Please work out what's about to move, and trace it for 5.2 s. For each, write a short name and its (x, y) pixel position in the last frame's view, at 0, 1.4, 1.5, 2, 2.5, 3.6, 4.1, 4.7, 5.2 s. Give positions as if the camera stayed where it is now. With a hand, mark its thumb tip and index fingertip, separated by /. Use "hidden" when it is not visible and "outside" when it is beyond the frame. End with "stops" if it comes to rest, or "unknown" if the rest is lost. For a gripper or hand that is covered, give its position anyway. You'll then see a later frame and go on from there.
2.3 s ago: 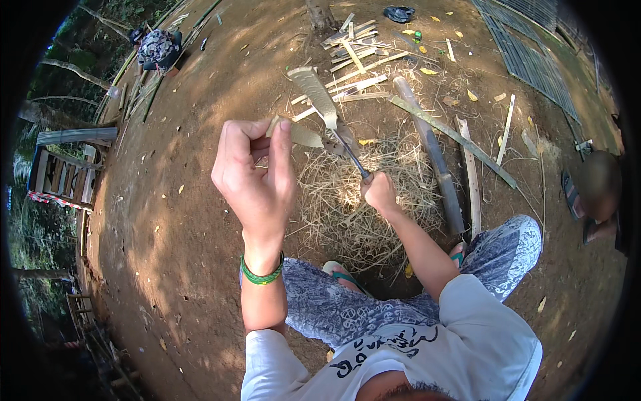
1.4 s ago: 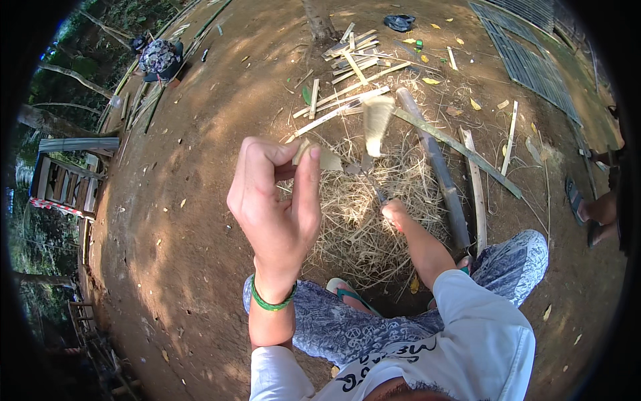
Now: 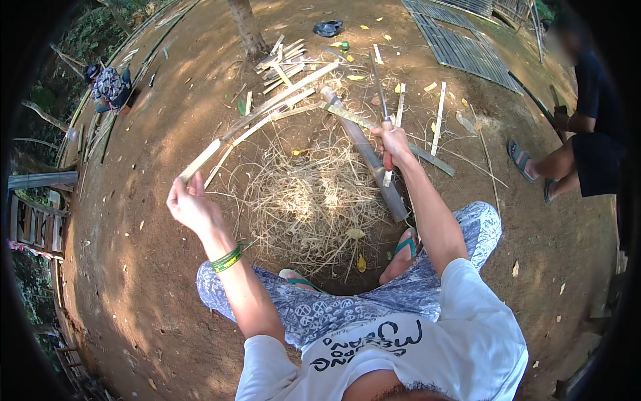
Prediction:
machete with wooden handle: (383, 105) (404, 121) (396, 116) (357, 118) (344, 44) (283, 44) (328, 127) (333, 120) (323, 165)
pale thin bamboo strip: (250, 118) (417, 138) stops
pale thin bamboo strip: (399, 118) (372, 159) stops
green bamboo slat: (396, 139) (396, 139) (396, 139) (384, 135) (356, 84) (305, 147) (310, 180) (305, 183) (305, 175)
left hand: (176, 180)/(179, 180) (327, 189)/(328, 190) (325, 186)/(326, 187) (312, 187)/(313, 187) (328, 173)/(327, 170) (329, 218)/(323, 206) (311, 200)/(303, 191) (318, 219)/(305, 194) (317, 202)/(311, 189)
right hand: (371, 132)/(379, 137) (408, 143)/(412, 138) (402, 140)/(406, 136) (370, 133)/(372, 129) (346, 78)/(355, 71) (294, 86)/(308, 85) (347, 194)/(337, 176) (327, 205)/(340, 192) (351, 260)/(359, 257)

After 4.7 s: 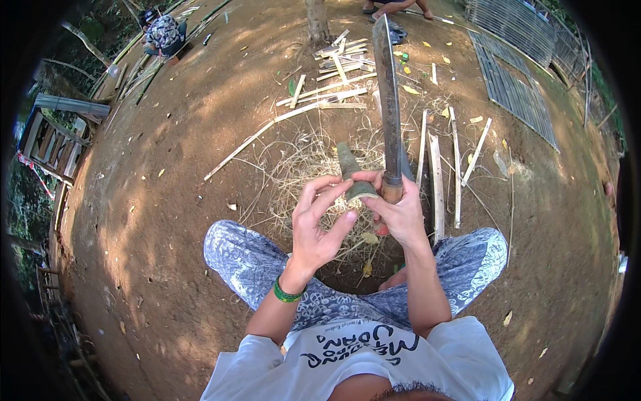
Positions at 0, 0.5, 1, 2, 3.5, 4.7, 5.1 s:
machete with wooden handle: (391, 120) (370, 160) (366, 172) (363, 184) (386, 242) (366, 180) (362, 171)
green bamboo slat: (352, 170) (353, 164) (351, 163) (366, 174) hidden (354, 151) (356, 155)
left hand: (352, 209)/(347, 181) (356, 192)/(354, 179) (356, 194)/(353, 181) (364, 198)/(359, 185) (445, 184)/(453, 114) (382, 144)/(382, 109) (356, 179)/(357, 172)
right hand: (363, 198)/(379, 190) (372, 256)/(379, 256) (364, 260)/(372, 264) (362, 256)/(378, 251) (368, 241)/(376, 250) (359, 218)/(371, 231) (351, 230)/(364, 240)

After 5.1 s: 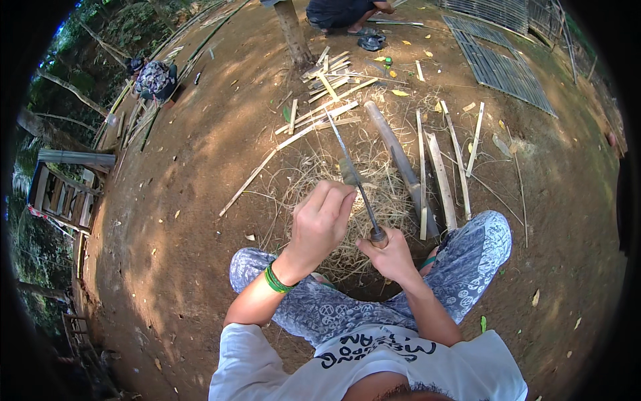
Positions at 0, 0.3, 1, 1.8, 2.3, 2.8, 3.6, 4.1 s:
machete with wooden handle: (359, 185) (361, 182) (360, 203) (361, 184) (344, 171) (343, 165) (333, 172) (334, 167)
green bamboo slat: (350, 172) (352, 172) (349, 189) (350, 171) (335, 172) (338, 170) (304, 160) (289, 142)
narrow green bamboo strip: hidden hidden hidden hidden hidden hidden (325, 134) (305, 111)
left hand: (350, 196)/(349, 190) (357, 199)/(352, 195) (393, 142)/(411, 113) (425, 88)/(444, 45) (344, 185)/(334, 158) (333, 179)/(328, 174) (294, 152)/(277, 162) (274, 133)/(260, 143)
right hand: (359, 242)/(372, 249) (363, 247)/(374, 252) (367, 247)/(378, 252) (366, 228)/(375, 232) (352, 220)/(365, 230) (352, 215)/(363, 222) (339, 210)/(351, 210) (342, 196)/(349, 196)

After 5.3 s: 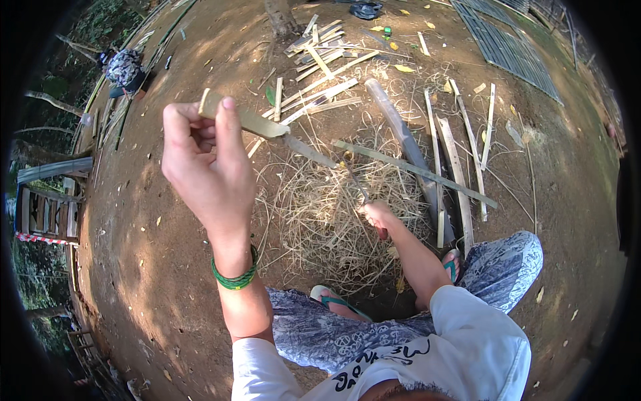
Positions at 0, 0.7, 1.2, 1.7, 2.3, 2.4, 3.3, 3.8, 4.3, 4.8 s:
machete with wooden handle: (359, 185) (405, 151) (449, 143) (479, 174) (457, 181) (467, 181) (536, 119) (423, 95) (300, 155) hidden
green bamboo slat: (280, 133) (221, 200) (404, 224) (474, 192) (462, 175) (458, 175) (476, 190) stops
narrow green bamboo strip: (416, 171) (458, 191) (514, 185) (524, 198) stops
wide dark half-round bamboo piece: (460, 185) (460, 185) (460, 185) (460, 185) (466, 184) (464, 179) (586, 190) (563, 177) (463, 164) (342, 124)
left hand: (229, 99)/(211, 123) (147, 373)/(141, 372) (360, 366)/(349, 377) (463, 208)/(466, 205) (466, 221)/(468, 210) (462, 220)/(464, 210) (481, 193)/(477, 173) (478, 178)/(445, 135) (406, 151)/(371, 135) (364, 155)/(324, 147)
right hand: (358, 210)/(363, 211) (394, 170)/(395, 170) (430, 146)/(434, 143) (469, 188)/(471, 186) (461, 214)/(462, 208) (469, 208)/(469, 203) (572, 148)/(566, 136) (517, 110)/(501, 91) (392, 123)/(398, 113) unknown

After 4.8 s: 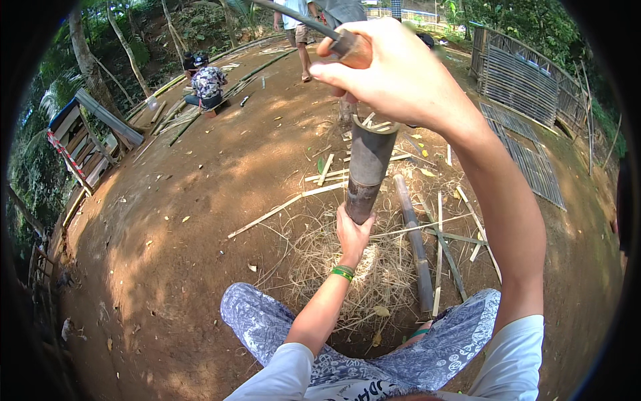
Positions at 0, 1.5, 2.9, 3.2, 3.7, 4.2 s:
machete with wooden handle: (306, 20) (349, 230) (368, 270) (364, 269) (362, 280) (361, 280)
wide dark half-round bamboo piece: (365, 180) (301, 199) (306, 207) (307, 208) (315, 197) (318, 193)
left hand: (374, 216)/(349, 203) (302, 167)/(278, 149) (302, 178)/(282, 161) (306, 187)/(281, 161) (290, 185)/(280, 157) (303, 168)/(294, 138)
right hand: (321, 69)/(339, 68) (347, 263)/(353, 269) (364, 287)/(368, 290) (358, 288)/(362, 290) (361, 313)/(370, 311) (363, 307)/(368, 308)

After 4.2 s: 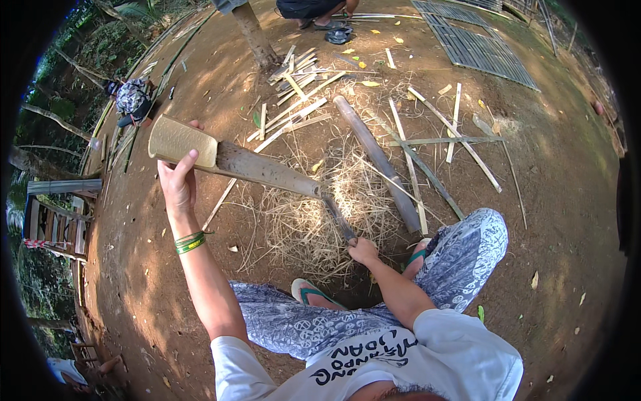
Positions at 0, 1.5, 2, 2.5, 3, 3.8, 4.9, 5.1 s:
machete with wooden handle: (339, 219) (353, 138) (341, 128) (326, 124) (302, 99) (301, 118) (298, 193) (289, 203)
wide dark half-round bamboo piece: (235, 161) (229, 150) (234, 98) (261, 116) (263, 139) (237, 166) (274, 192) (277, 195)
left hand: (197, 150)/(182, 123) (174, 135)/(165, 141) (169, 72)/(164, 94) (187, 130)/(206, 135) (205, 127)/(202, 137) (202, 176)/(210, 165) (286, 212)/(261, 204) (283, 213)/(260, 204)
right hand: (351, 247)/(357, 245) (364, 185)/(373, 189) (352, 177)/(361, 184) (337, 172)/(349, 181) (315, 158)/(321, 156) (327, 204)/(328, 213) (328, 298)/(335, 275) (324, 299)/(336, 272)

